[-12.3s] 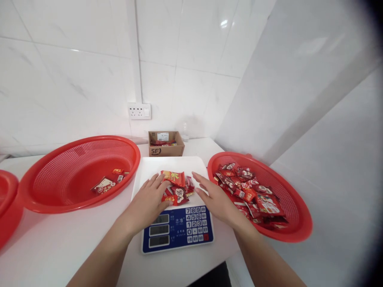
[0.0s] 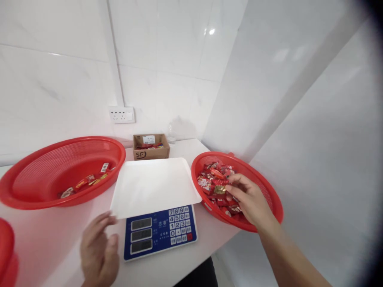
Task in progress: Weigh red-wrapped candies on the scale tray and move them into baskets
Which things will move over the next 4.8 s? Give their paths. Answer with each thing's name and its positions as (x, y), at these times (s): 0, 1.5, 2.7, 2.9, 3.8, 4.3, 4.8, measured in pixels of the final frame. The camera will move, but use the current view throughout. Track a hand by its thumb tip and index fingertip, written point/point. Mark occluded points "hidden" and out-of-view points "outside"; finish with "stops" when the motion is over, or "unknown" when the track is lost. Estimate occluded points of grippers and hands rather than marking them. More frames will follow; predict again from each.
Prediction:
long red candy bar with gold lettering: hidden (156, 236) (146, 241) (147, 239) (184, 224) (180, 220) (179, 231)
red candy packet with cream label: hidden (135, 224) (119, 240) (121, 236) (132, 206) (142, 193) (140, 194)
slim orange-red wrapped candy: hidden (145, 208) (173, 206) (171, 225) (198, 228) (195, 226) (192, 228)
left hand: (113, 229)/(106, 217) (145, 214)/(150, 216) (142, 237)/(137, 216) (141, 230)/(138, 219) (137, 196)/(139, 206) (148, 190)/(143, 179) (176, 242)/(165, 272)
right hand: (224, 185)/(228, 183) (158, 201)/(154, 198) (164, 208)/(158, 210) (157, 235)/(156, 234) (182, 227)/(181, 235) (178, 225)/(175, 233) (181, 239)/(164, 231)

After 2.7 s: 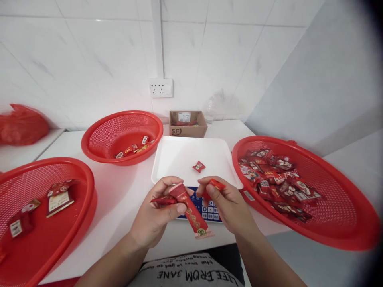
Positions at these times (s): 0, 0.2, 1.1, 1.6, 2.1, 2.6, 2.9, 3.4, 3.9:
long red candy bar with gold lettering: (190, 210) (190, 208) (225, 205) (224, 201) (231, 212) (236, 222) (221, 210) (210, 220) (208, 221)
red candy packet with cream label: (163, 201) (164, 198) (171, 176) (179, 166) stops
slim orange-red wrapped candy: (216, 185) (215, 203) (242, 214) (243, 212) (249, 215) (246, 226) (245, 233) (241, 247) (240, 252)
left hand: (187, 205)/(181, 185) (186, 199)/(181, 188) (178, 167)/(178, 177) (187, 164)/(182, 153) (231, 223)/(211, 244) (218, 221)/(206, 236) (210, 217)/(205, 217) (198, 207)/(206, 204) (197, 206)/(204, 209)
right hand: (207, 185)/(198, 185) (202, 209)/(196, 206) (224, 208)/(219, 214) (222, 205)/(216, 211) (235, 222)/(210, 207) (235, 241)/(222, 213) (237, 230)/(234, 208) (214, 246)/(219, 225) (209, 253)/(216, 225)

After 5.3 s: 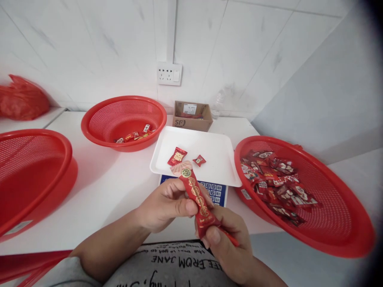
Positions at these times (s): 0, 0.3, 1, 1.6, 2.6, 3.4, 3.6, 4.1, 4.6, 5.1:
long red candy bar with gold lettering: (198, 199) (198, 198) (198, 198) (198, 199) (199, 198) (203, 213) (202, 216) (202, 219) (196, 222) (197, 204)
slim orange-red wrapped candy: (230, 238) (229, 236) (227, 238) (228, 240) (228, 239) (233, 250) (231, 251) (230, 255) (229, 253) (227, 249)
left hand: (200, 206)/(209, 207) (199, 204)/(207, 207) (199, 203)/(207, 207) (200, 203)/(210, 207) (200, 204)/(210, 207) (198, 210)/(217, 216) (199, 214)/(212, 221) (200, 217)/(214, 226) (192, 210)/(199, 216) (204, 227)/(219, 210)
right hand: (211, 234)/(201, 249) (209, 232)/(200, 247) (206, 234)/(196, 248) (206, 236)/(197, 248) (206, 233)/(197, 245) (210, 247)/(207, 259) (207, 254)/(206, 262) (208, 262)/(206, 265) (201, 260)/(204, 266) (202, 225)/(200, 237)

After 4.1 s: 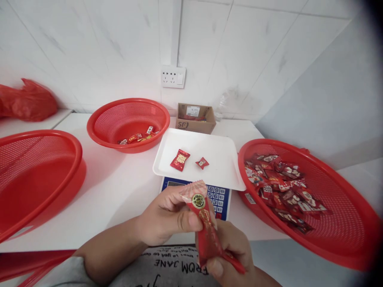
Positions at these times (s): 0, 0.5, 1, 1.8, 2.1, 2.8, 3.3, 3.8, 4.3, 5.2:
long red candy bar with gold lettering: (206, 224) (200, 227) (201, 208) (198, 214) (219, 217) (217, 209) (216, 211) (210, 208) (216, 202) (211, 187)
slim orange-red wrapped candy: (235, 262) (233, 261) (231, 256) (248, 244) (240, 228) (257, 230) (248, 226) (239, 221) (238, 215) (221, 207)
left hand: (204, 223)/(218, 232) (196, 215)/(202, 221) (208, 232)/(223, 215) (201, 220)/(214, 226) (214, 227)/(196, 206) (214, 229)/(209, 230) (211, 224)/(201, 227) (202, 205)/(206, 228) (211, 211)/(204, 224) (195, 197)/(191, 211)
right hand: (212, 268)/(210, 272) (205, 266)/(208, 273) (205, 230)/(203, 242) (231, 249)/(216, 225) (224, 234)/(206, 217) (227, 210)/(214, 224) (225, 212)/(208, 223) (225, 222)/(211, 206) (217, 208)/(212, 207) (201, 198)/(199, 203)

